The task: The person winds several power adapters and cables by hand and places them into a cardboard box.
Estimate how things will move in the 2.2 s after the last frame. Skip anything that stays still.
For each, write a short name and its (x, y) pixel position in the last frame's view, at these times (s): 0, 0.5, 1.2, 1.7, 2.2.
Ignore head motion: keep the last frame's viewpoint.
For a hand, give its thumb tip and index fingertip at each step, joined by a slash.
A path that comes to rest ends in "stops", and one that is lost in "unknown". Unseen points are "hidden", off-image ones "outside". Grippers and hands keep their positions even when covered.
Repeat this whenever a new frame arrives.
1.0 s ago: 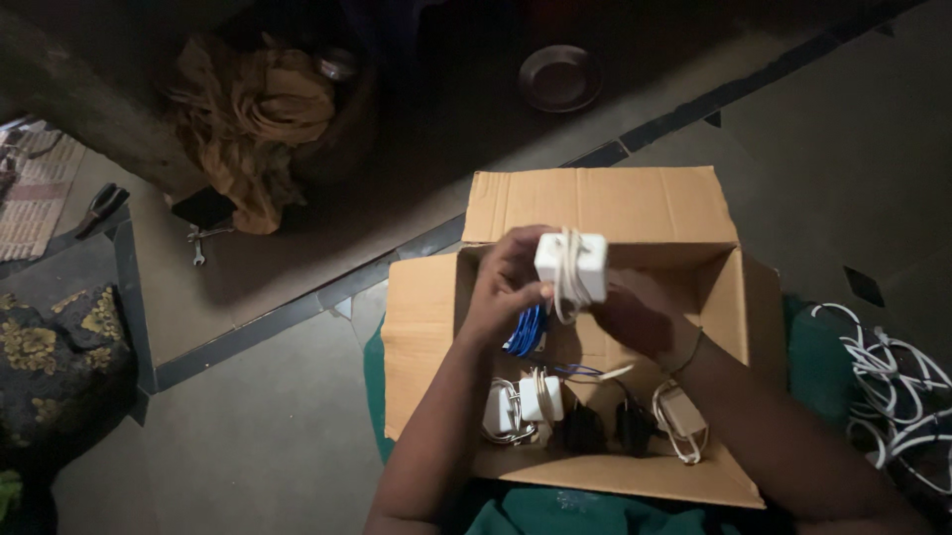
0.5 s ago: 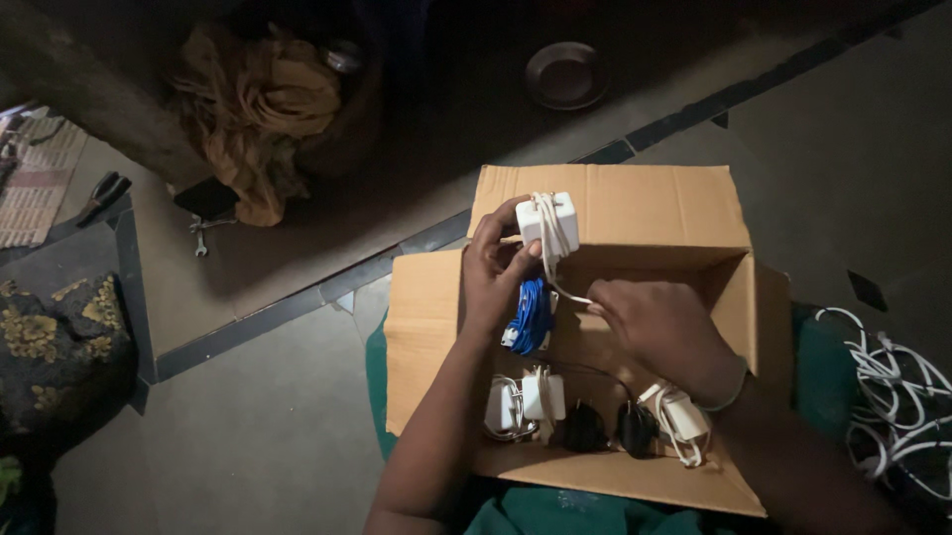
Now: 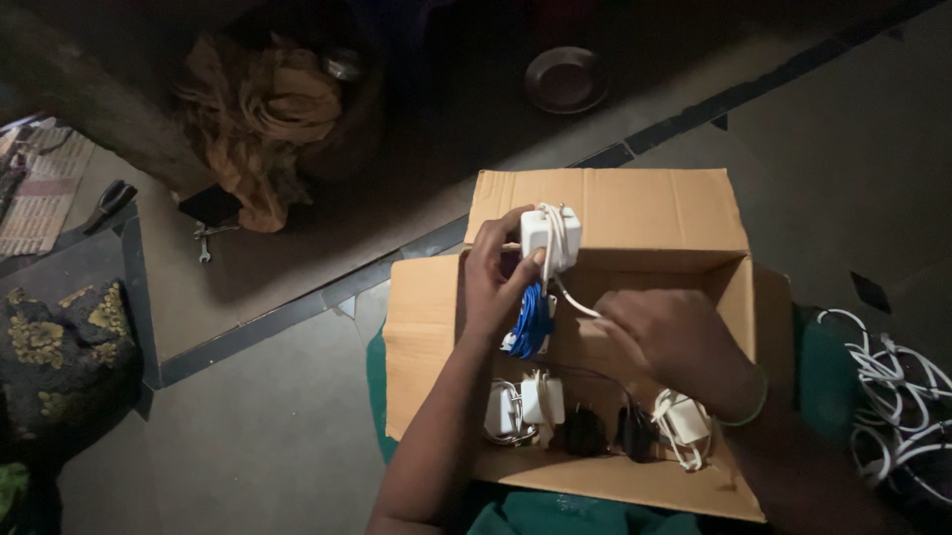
white power adapter with white cable: (550, 238) (599, 292) (573, 256) (546, 234) (551, 239)
left hand: (544, 253)/(532, 212) (587, 313)/(597, 261) (557, 278)/(551, 230) (534, 251)/(521, 214) (542, 256)/(511, 201)
right hand: (597, 325)/(605, 317) (626, 283)/(643, 267) (594, 261)/(587, 250) (587, 283)/(582, 263) (598, 292)/(599, 241)

